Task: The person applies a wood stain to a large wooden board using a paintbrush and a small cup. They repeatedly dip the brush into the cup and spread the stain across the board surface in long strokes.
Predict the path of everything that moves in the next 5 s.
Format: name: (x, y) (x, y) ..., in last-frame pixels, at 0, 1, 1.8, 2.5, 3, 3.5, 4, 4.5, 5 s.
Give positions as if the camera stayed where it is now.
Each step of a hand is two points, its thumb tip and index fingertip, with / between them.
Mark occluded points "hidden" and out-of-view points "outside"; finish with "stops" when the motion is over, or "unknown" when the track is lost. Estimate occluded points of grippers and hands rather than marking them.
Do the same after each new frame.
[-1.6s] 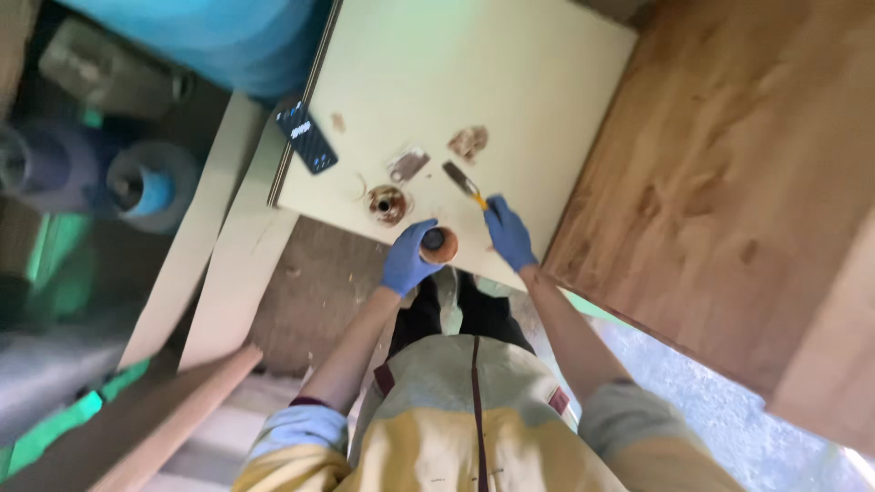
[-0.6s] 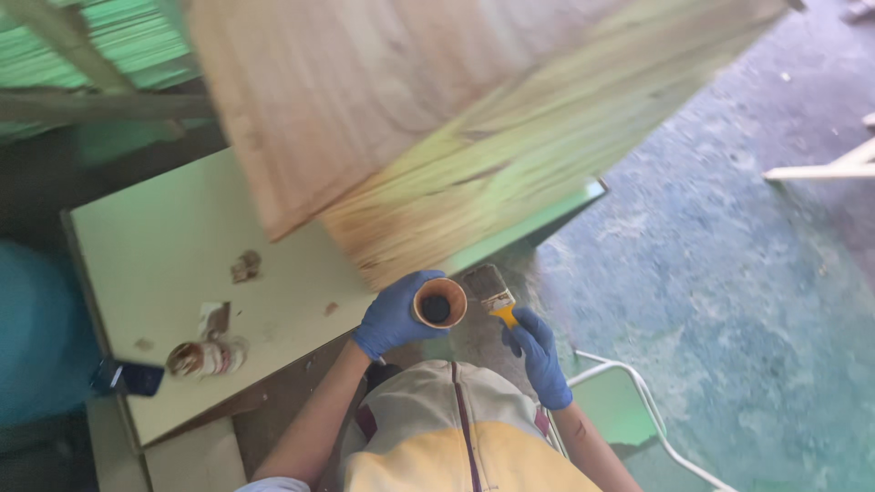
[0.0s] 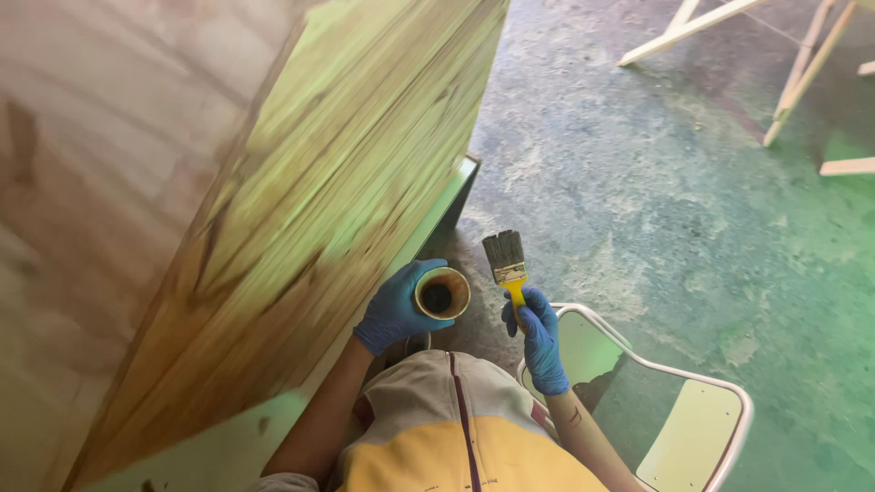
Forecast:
small paper cup of stain: (442, 294) (522, 113) outside outside outside outside outside outside outside
yellow-handled paintbrush: (513, 282) (555, 90) outside outside outside outside outside outside outside
left hand: (458, 321)/(448, 264) (538, 129)/(513, 88) outside outside outside outside outside outside outside
right hand: (520, 306)/(507, 292) (575, 110)/(565, 97) outside outside outside outside outside outside outside

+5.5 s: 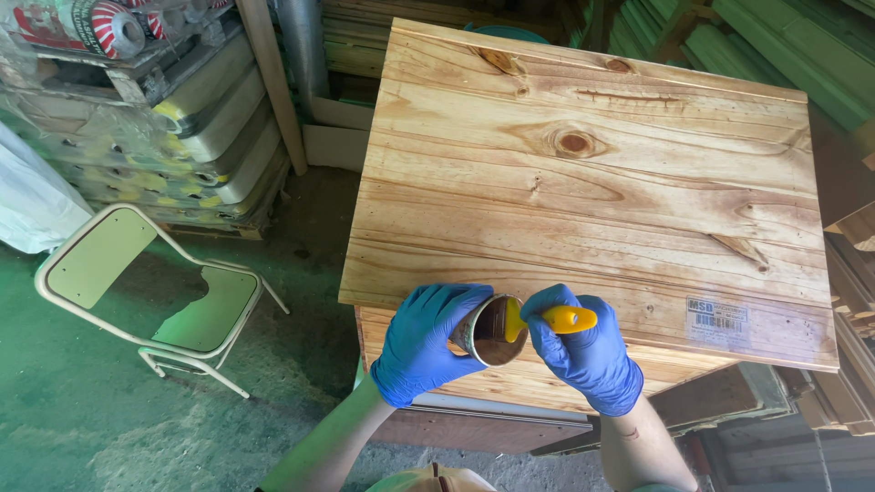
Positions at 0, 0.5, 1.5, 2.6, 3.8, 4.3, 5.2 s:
small paper cup of stain: (491, 331) (459, 284) (471, 263) (526, 285) (525, 295) (520, 287) (566, 290)
yellow-handled paintbrush: (536, 320) (550, 278) (624, 159) (606, 151) (558, 165) (677, 189) (755, 187)
left hand: (503, 343)/(491, 298) (481, 318)/(463, 244) (487, 295)/(464, 225) (545, 308)/(522, 267) (553, 329)/(515, 250) (543, 320)/(512, 242) (581, 329)/(558, 249)
right hand: (534, 315)/(528, 309) (586, 280)/(561, 273) (653, 136)/(639, 148) (626, 131)/(616, 140) (571, 145)/(567, 148) (696, 170)/(694, 172) (732, 178)/(726, 179)

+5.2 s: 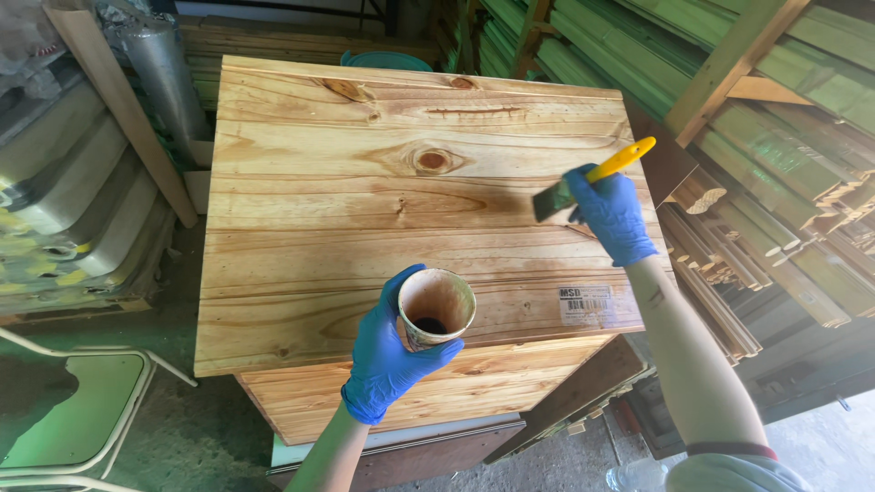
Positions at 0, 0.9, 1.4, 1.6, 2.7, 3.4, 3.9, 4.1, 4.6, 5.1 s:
small paper cup of stain: (435, 309) (473, 312) (474, 315) (457, 317) (360, 335) (392, 325) (424, 325) (414, 327) (367, 333) (383, 328)
yellow-handled paintbrush: (588, 179) (595, 165) (663, 164) (629, 162) (393, 156) (395, 177) (489, 175) (462, 158) (340, 172) (463, 176)
left hand: (455, 344)/(420, 269) (496, 345)/(460, 274) (499, 351)/(461, 277) (481, 349)/(442, 280) (388, 366)/(343, 298) (417, 360)/(374, 287) (446, 358)/(408, 287) (438, 360)/(398, 288) (393, 363)/(351, 295) (406, 359)/(367, 290)
right hand: (568, 174)/(566, 175) (580, 164)/(584, 158) (645, 162)/(650, 157) (625, 161)/(632, 176) (376, 164)/(368, 161) (381, 173)/(383, 162) (473, 172)/(478, 160) (435, 154)/(441, 143) (332, 171)/(320, 161) (459, 175)/(449, 170)

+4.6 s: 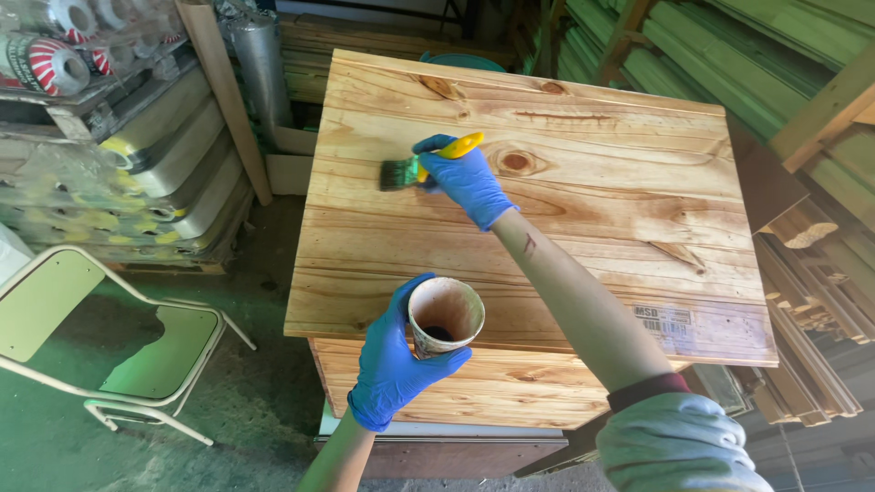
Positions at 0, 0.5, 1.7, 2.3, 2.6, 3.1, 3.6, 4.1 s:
small paper cup of stain: (444, 317) (459, 315) (405, 318) (373, 325) (387, 325) (459, 314) (540, 313) (556, 316)
yellow-handled paintbrush: (429, 163) (550, 178) (450, 176) (358, 158) (405, 149) (454, 173) (612, 183) (658, 165)
left hand: (466, 350)/(432, 279) (478, 348)/(447, 277) (427, 354)/(390, 282) (401, 357)/(356, 289) (417, 356)/(373, 283) (483, 350)/(447, 275) (561, 347)/(527, 274) (577, 350)/(544, 279)
right hand: (423, 160)/(413, 150) (546, 175)/(536, 170) (433, 182)/(431, 171) (337, 166)/(331, 155) (392, 147)/(384, 138) (443, 166)/(438, 155) (602, 181)/(597, 167) (643, 159)/(636, 146)

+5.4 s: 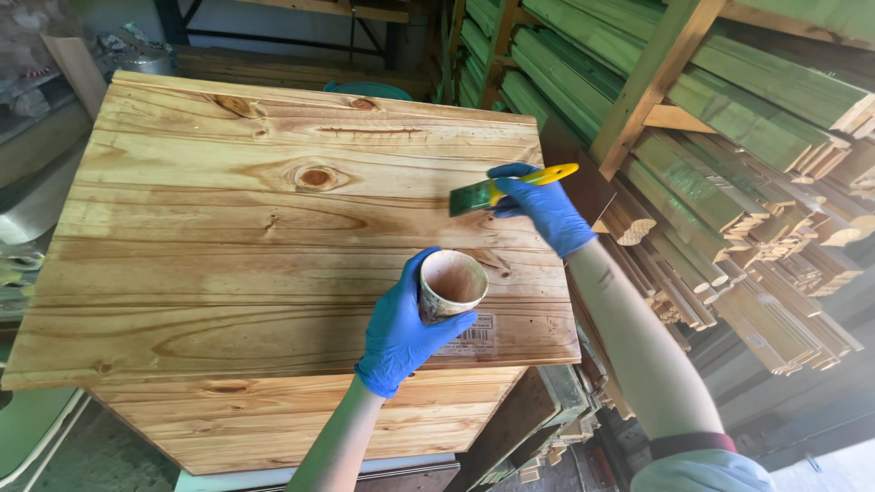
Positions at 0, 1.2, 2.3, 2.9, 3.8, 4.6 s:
small paper cup of stain: (451, 286) (454, 315) (388, 399) (423, 392) (433, 306) (428, 301)
yellow-handled paintbrush: (506, 189) (555, 204) (443, 394) (479, 392) (532, 232) (544, 208)
left hand: (472, 315)/(439, 253) (469, 349)/(445, 281) (395, 414)/(393, 355) (436, 410)/(430, 352) (455, 339)/(425, 269) (447, 328)/(423, 270)
right hand: (492, 182)/(488, 170) (554, 202)/(544, 200) (422, 392)/(440, 393) (453, 379)/(470, 371) (536, 216)/(540, 220) (544, 196)/(537, 198)

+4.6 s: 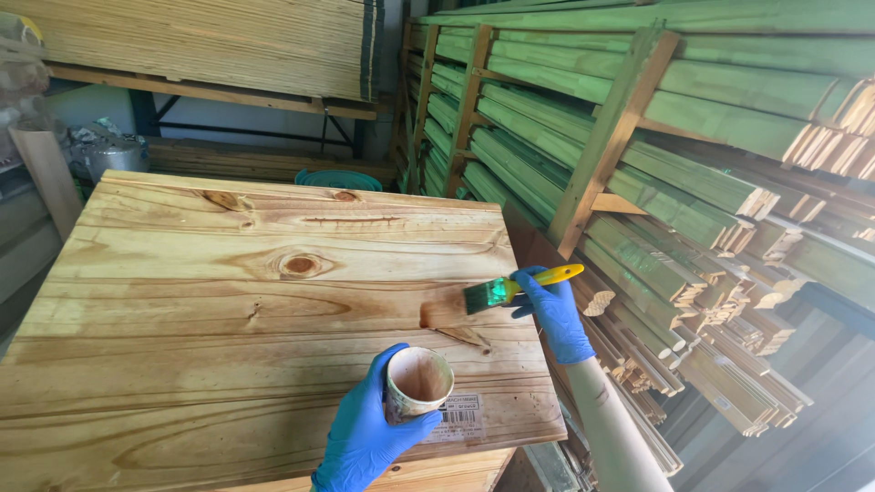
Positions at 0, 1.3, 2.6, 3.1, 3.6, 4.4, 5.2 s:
small paper cup of stain: (417, 384) (420, 392) (438, 404) (427, 406) (442, 406) (459, 407) (465, 400)
yellow-handled paintbrush: (520, 286) (448, 287) (508, 276) (532, 273) (564, 295) (546, 310) (460, 298)
left hand: (438, 412)/(410, 352) (438, 425)/(413, 357) (454, 438)/(431, 369) (443, 441)/(423, 371) (457, 443)/(437, 371) (476, 439)/(456, 366) (483, 433)/(462, 364)
right hand: (518, 275)/(512, 276) (444, 276)/(439, 275) (510, 266)/(503, 268) (533, 257)/(527, 264) (565, 279)/(557, 285) (546, 298)/(542, 300) (463, 285)/(457, 289)

